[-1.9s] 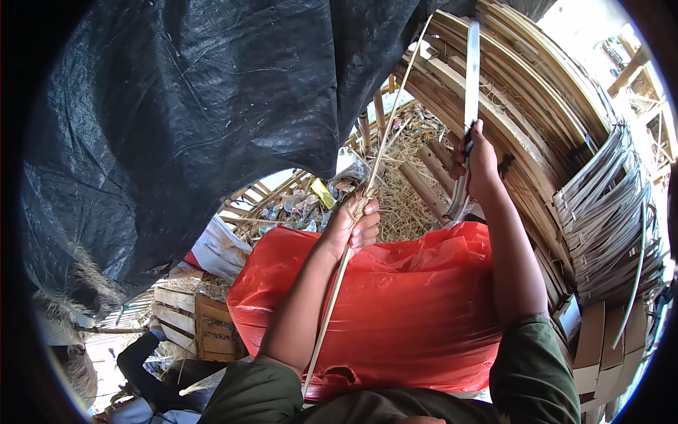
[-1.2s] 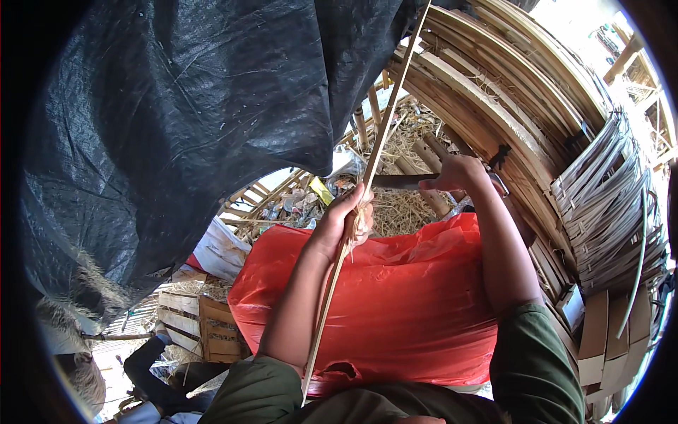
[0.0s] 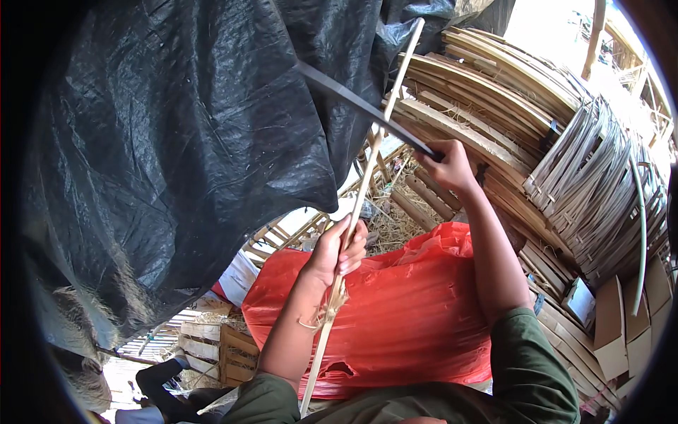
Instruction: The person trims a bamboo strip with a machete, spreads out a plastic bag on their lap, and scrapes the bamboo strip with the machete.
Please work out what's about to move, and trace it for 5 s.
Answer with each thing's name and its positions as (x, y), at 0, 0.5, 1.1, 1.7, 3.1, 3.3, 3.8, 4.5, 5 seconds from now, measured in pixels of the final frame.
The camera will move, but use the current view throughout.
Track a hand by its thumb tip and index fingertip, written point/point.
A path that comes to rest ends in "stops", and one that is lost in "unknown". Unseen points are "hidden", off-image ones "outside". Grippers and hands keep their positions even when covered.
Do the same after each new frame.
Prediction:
long thin bamboo strip: (353, 223) (348, 235) (366, 244) (366, 242) (362, 242) (358, 238) (352, 239) (353, 238) (358, 239)
machete: (373, 112) (348, 194) (351, 237) (354, 214) (346, 237) (354, 218) (344, 217) (343, 211) (342, 236)
left hand: (347, 212)/(359, 234) (349, 221)/(355, 238) (364, 234)/(372, 252) (362, 240)/(368, 255) (359, 240)/(365, 255) (353, 236)/(360, 251) stops
right hand: (420, 157)/(422, 155) (391, 200)/(402, 194) (378, 237)/(401, 227) (381, 218)/(403, 212) (373, 230)/(395, 217) (380, 220)/(399, 208) (373, 224)/(394, 211) (372, 222)/(395, 210) (368, 228)/(391, 213)

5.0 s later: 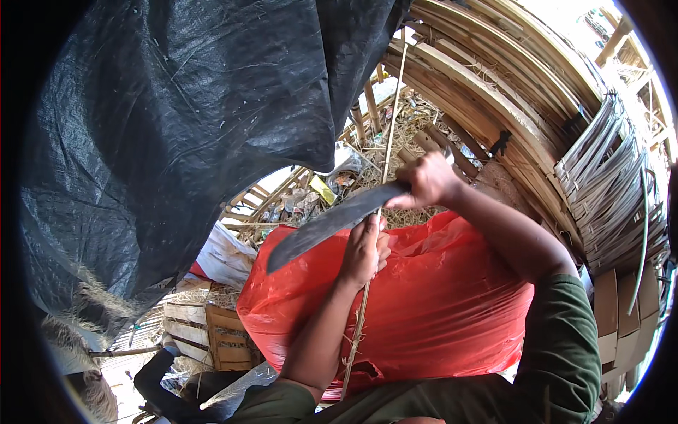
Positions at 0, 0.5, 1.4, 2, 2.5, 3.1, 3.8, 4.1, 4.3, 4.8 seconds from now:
machete: (353, 210) (366, 153) (377, 188) (363, 192) (353, 181) (361, 191) (381, 153) (365, 175) (382, 142) (356, 198)
right hand: (389, 202)/(413, 181) (402, 171)/(424, 159) (411, 182)/(422, 161) (403, 186)/(417, 168) (395, 185)/(417, 168) (400, 187)/(416, 163) (416, 161)/(433, 148) (399, 175)/(416, 156) (418, 157)/(434, 150) (396, 188)/(412, 167)

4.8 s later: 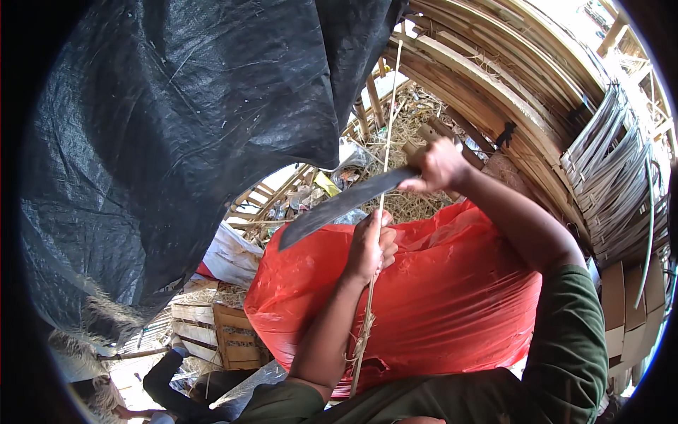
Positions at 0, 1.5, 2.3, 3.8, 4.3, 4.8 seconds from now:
machete: (360, 194) (366, 140) (366, 171) (375, 158) (374, 117) (367, 166)
left hand: (375, 207)/(385, 226) (373, 214)/(384, 232) (377, 215)/(388, 235) (383, 218)/(391, 239) (377, 217)/(387, 238) (383, 218)/(391, 240)
right hand: (400, 183)/(415, 161) (405, 155)/(421, 149) (407, 165)/(415, 150) (413, 151)/(430, 142) (413, 139)/(431, 139) (409, 154)/(424, 141)

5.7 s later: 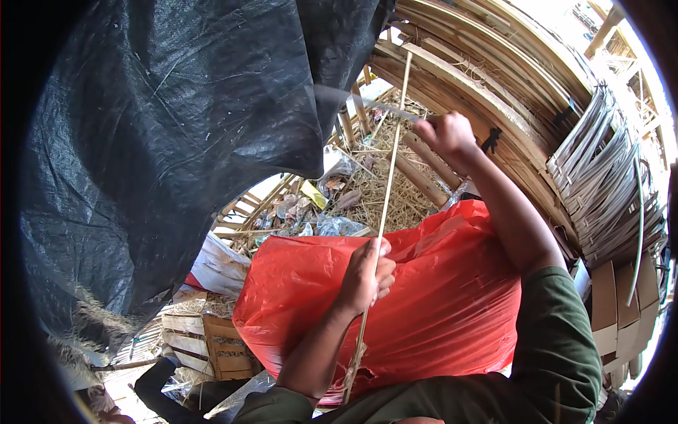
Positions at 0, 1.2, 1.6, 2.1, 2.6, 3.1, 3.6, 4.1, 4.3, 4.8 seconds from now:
long thin bamboo strip: (381, 229) (374, 239) (373, 239) (378, 241) (361, 237) (368, 233) (375, 235) (382, 237) stops
machete: (379, 106) (361, 146) (348, 195) (369, 115) (347, 185) (355, 148) (359, 165) (374, 120) (389, 114) (388, 131)
left hand: (374, 237)/(384, 258) (369, 202)/(383, 218) (368, 212)/(378, 233) (373, 224)/(382, 246) (358, 221)/(366, 242) (360, 222)/(369, 244) (367, 226)/(377, 249) (374, 227)/(384, 251) (378, 232)/(387, 256) (376, 233)/(385, 258)
right hand: (411, 133)/(423, 135) (399, 160)/(424, 158) (388, 181)/(409, 166) (402, 141)/(417, 140) (388, 174)/(407, 164) (393, 161)/(411, 153) (397, 160)/(416, 147) (412, 140)/(428, 137) (417, 132)/(434, 132) (425, 129)/(439, 126)

